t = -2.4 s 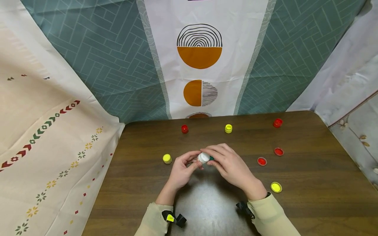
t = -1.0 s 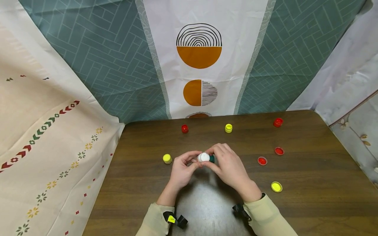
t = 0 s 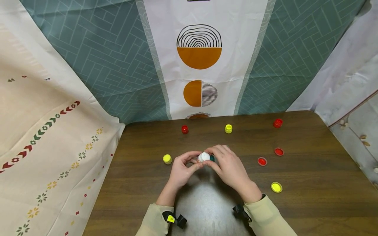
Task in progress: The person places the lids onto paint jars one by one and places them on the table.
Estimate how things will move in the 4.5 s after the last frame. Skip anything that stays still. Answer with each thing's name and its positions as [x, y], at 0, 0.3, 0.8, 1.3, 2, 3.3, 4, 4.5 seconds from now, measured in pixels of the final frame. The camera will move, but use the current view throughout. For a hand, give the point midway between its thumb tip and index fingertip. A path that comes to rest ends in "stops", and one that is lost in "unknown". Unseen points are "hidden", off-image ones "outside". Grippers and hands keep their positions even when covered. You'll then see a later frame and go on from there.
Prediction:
white paint jar: [203, 158] [202, 158] [192, 153] [173, 149] [176, 155] [175, 158] stops
white jar lid: [206, 156] [204, 156] [194, 151] [171, 146] [174, 154] stops
left hand: [201, 160] [201, 159] [191, 152] [172, 148] [174, 157] [175, 160] [180, 133] [184, 129]
right hand: [203, 159] [203, 158] [211, 148] [217, 146] [217, 148] [211, 153] [228, 146] [229, 147]

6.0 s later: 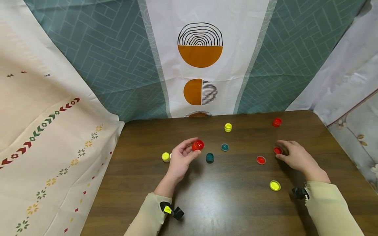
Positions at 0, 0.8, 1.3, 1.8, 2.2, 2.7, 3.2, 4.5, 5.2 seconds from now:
red paint jar: [198, 146] [204, 155] [207, 156] [204, 156] [203, 157] [204, 158] [204, 159] stops
red jar lid: [278, 151] [276, 146] [224, 146] [213, 153] [209, 155] [208, 157] stops
left hand: [197, 145] [203, 155] [205, 156] [202, 157] [201, 158] [202, 158] [203, 159] [203, 158] [204, 161]
right hand: [276, 148] [271, 147] [222, 149] [209, 153] [206, 156] [206, 157] [205, 158] [207, 159] [208, 162]

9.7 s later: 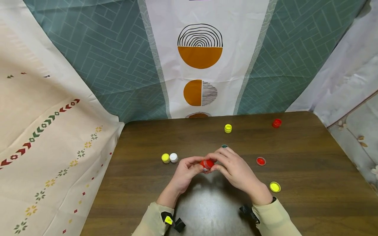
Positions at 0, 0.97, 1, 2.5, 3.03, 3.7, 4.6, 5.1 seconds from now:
red paint jar: [204, 165] [191, 158] [189, 157] [183, 159] stops
red jar lid: [209, 164] [190, 156] [187, 155] [183, 157] stops
left hand: [204, 164] [195, 159] [193, 157] [184, 159] [184, 157] [207, 158] [208, 158] [210, 159]
right hand: [206, 165] [213, 159] [215, 158] [235, 152] [237, 151] [256, 136] [233, 158] [231, 158]

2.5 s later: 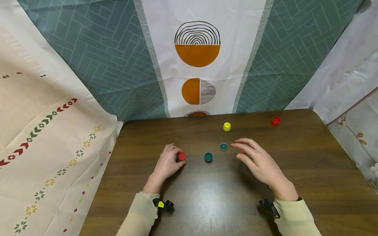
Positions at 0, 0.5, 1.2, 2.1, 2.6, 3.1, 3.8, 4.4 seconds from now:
left hand: [182, 158] [183, 156] [206, 156] [207, 156] [209, 158] [210, 154] stops
right hand: [233, 150] [235, 149] [255, 135] [231, 157] [230, 157] [228, 149] [218, 146] [219, 149]

